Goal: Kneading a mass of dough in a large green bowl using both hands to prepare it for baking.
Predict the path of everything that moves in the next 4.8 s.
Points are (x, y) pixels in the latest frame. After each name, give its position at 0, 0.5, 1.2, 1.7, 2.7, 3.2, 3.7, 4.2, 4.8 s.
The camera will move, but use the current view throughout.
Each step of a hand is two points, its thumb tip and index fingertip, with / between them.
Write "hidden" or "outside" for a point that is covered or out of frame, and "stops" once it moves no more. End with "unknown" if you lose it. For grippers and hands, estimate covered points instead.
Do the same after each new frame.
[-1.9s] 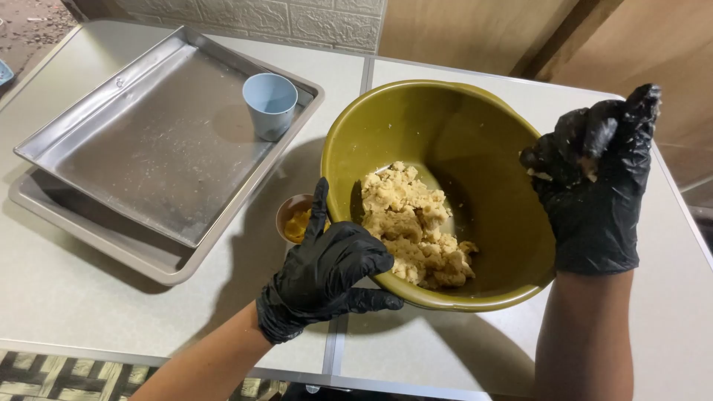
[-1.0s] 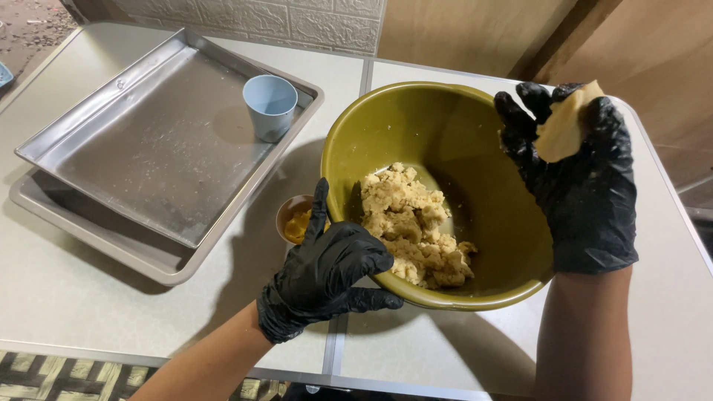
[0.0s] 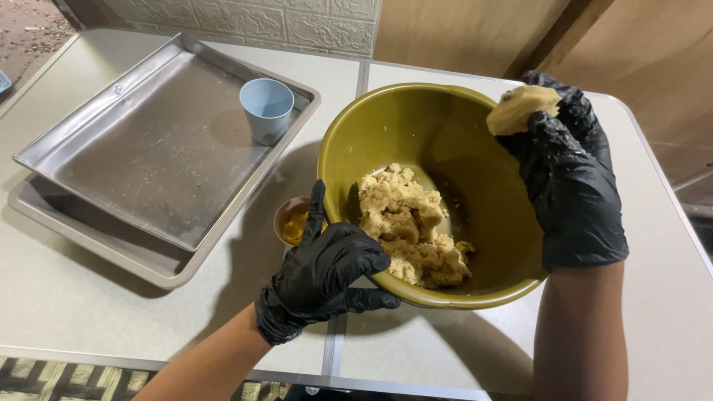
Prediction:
handful of pale dough: (522, 109) (573, 139) (516, 111) (508, 114) (533, 115) (535, 120) (539, 92) (544, 100) (543, 108)
left hand: (401, 296)/(384, 265) (400, 295)/(383, 266) (401, 295)/(398, 257) (400, 295)/(383, 266) stops
right hand: (539, 116)/(539, 85) (617, 86)/(591, 112) (528, 134)/(535, 106) (530, 122)/(516, 98) (501, 150)/(539, 79) (545, 112)/(531, 90) (527, 141)/(542, 69) (548, 110)/(541, 86) (577, 102)/(549, 89)

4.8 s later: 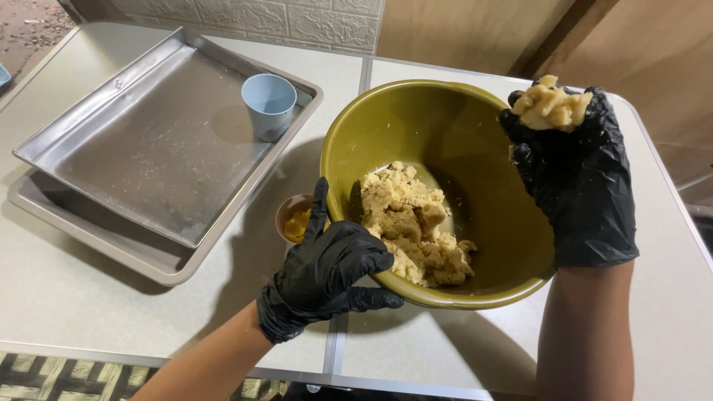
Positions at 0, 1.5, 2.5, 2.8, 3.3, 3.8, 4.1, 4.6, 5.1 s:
handful of pale dough: (550, 106) (546, 113) (529, 110) (546, 96) (548, 113) (545, 110) (522, 118) (531, 95) (523, 102)
right hand: (586, 100)/(557, 86) (597, 103)/(571, 94) (556, 109)/(539, 76) (550, 112)/(554, 72) (551, 115)/(542, 97) (533, 119)/(539, 92) (514, 122)/(511, 108) (546, 110)/(550, 74) (502, 147)/(533, 83)

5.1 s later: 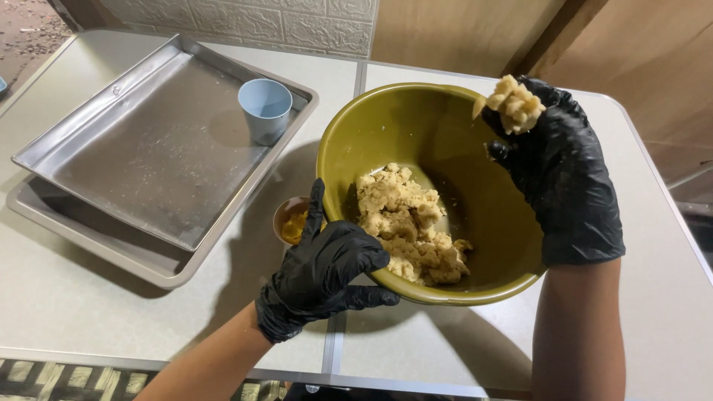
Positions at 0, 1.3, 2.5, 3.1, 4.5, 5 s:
handful of pale dough: (514, 105) (521, 131) (502, 128) (543, 142) (547, 173) (524, 112)
right hand: (495, 149)/(523, 86) (590, 93)/(529, 115) (552, 110)/(499, 100) (574, 96)/(534, 124) (595, 95)/(569, 159) (543, 115)/(531, 95)

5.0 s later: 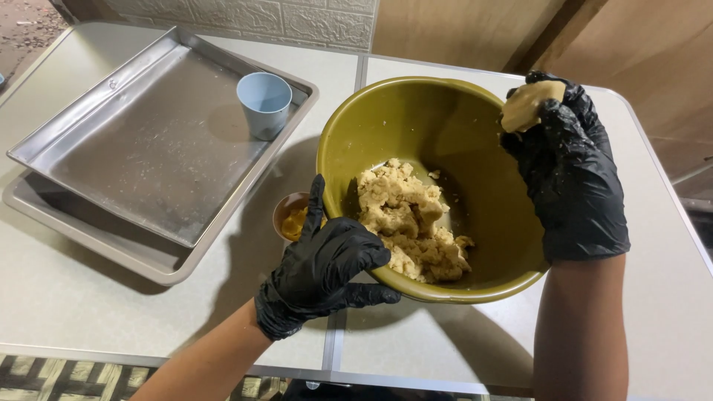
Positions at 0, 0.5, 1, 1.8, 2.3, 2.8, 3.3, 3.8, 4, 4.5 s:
handful of pale dough: (530, 105) (565, 135) (523, 105) (532, 102) (522, 109) (536, 111) (542, 101) (543, 95) (536, 99) (549, 103)
right hand: (550, 108)/(538, 87) (593, 91)/(555, 127) (545, 99)/(522, 92) (537, 110)/(529, 85) (537, 108)/(527, 99) (531, 117)/(532, 99) (524, 120)/(537, 90) (523, 118)/(536, 80) (500, 137)/(531, 95) (522, 120)/(543, 97)

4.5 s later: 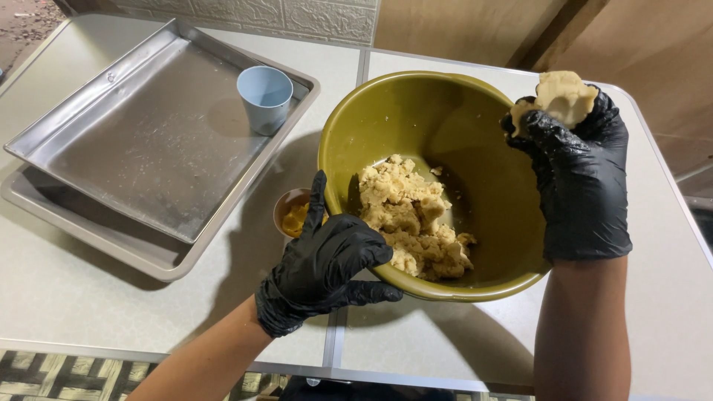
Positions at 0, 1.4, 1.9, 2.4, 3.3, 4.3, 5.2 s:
handful of pale dough: (556, 100) (529, 97) (536, 100) (560, 148) (430, 219) hidden hidden
handful of pale dough: hidden hidden hidden hidden (383, 179) (441, 134) (423, 127)
right hand: (529, 117)/(550, 94) (617, 84)/(535, 67) (524, 154)/(569, 82) (593, 91)/(561, 96) (380, 197)/(373, 162) (436, 150)/(415, 108) (420, 153)/(406, 116)

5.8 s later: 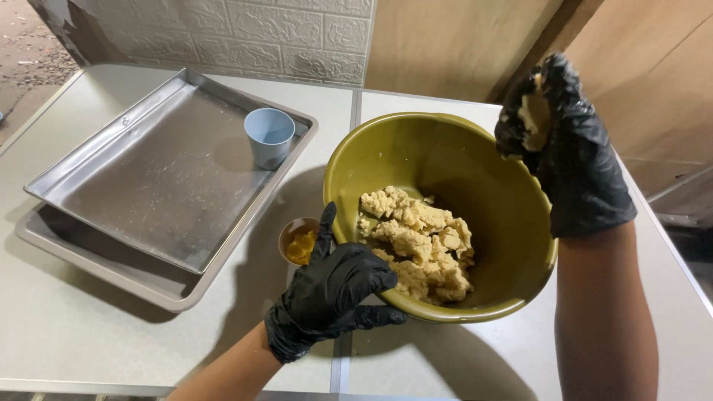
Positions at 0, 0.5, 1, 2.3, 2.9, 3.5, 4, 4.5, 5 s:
handful of pale dough: (534, 117) (498, 141) (529, 147) (546, 168) (499, 142) (504, 201) (474, 160) (515, 175) (475, 156)
right hand: (560, 62)/(529, 101) (517, 146)/(505, 148) (548, 133)/(529, 101) (574, 122)/(552, 142) (515, 145)/(507, 146) (496, 145)/(493, 191) (485, 165)/(487, 139) (522, 138)/(500, 158) (482, 160)/(483, 129)

